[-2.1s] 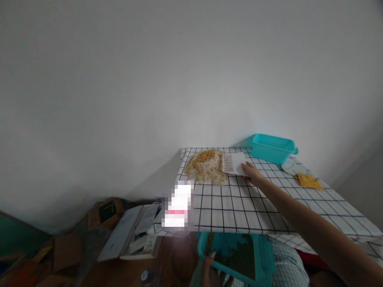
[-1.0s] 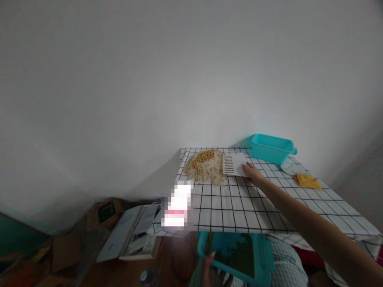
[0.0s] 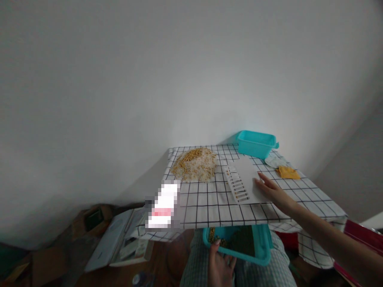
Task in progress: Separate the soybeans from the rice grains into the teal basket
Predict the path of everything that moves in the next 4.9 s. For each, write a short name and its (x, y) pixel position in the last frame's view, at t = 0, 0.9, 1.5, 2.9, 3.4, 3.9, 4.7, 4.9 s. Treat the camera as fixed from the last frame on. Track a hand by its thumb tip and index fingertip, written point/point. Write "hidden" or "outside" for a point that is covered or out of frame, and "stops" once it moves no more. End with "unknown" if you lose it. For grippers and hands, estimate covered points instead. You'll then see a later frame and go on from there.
white slotted scoop: (244, 181) (244, 223) (241, 169) (238, 180) (222, 178) (218, 171) (216, 169) (214, 168)
left hand: (216, 240)/(219, 237) (215, 243)/(218, 236) (214, 246)/(217, 240) (209, 249)/(214, 247) unknown
right hand: (256, 180)/(255, 173) (273, 234)/(255, 223) (255, 174)/(250, 165) (244, 180)/(245, 174) (224, 181)/(226, 173) (220, 174)/(224, 167) (218, 172)/(221, 165) (217, 171)/(220, 163)

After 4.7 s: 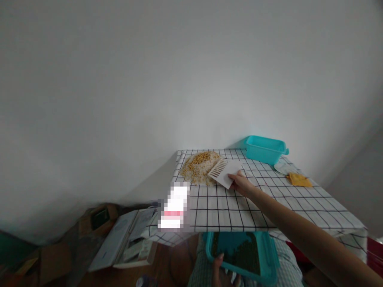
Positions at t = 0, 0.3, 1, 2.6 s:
white slotted scoop: (225, 172) (224, 171) (225, 170) (259, 227)
teal basket with beans: (242, 254) (242, 255) (241, 254) (243, 263)
left hand: (219, 254)/(221, 256) (219, 254)/(221, 255) (219, 255)/(220, 256) (219, 262)/(222, 257)
right hand: (227, 176)/(231, 169) (227, 175)/(229, 167) (229, 174)/(231, 166) (280, 249)/(267, 219)

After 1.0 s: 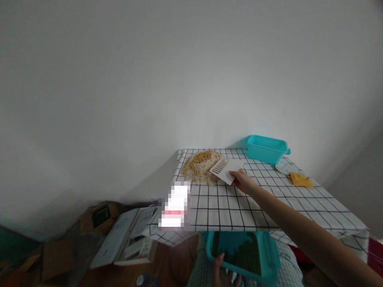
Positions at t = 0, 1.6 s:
white slotted scoop: (226, 169) (260, 227)
teal basket with beans: (242, 254) (243, 262)
right hand: (229, 173)/(232, 166) (281, 249)/(268, 219)

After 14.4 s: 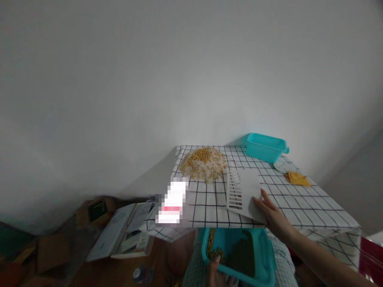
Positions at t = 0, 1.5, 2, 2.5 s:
white slotted scoop: (245, 193) (277, 193) (258, 168) (240, 220)
right hand: (256, 197)/(256, 187) (293, 201)/(293, 189) (272, 174)/(264, 163) (272, 237)/(246, 225)

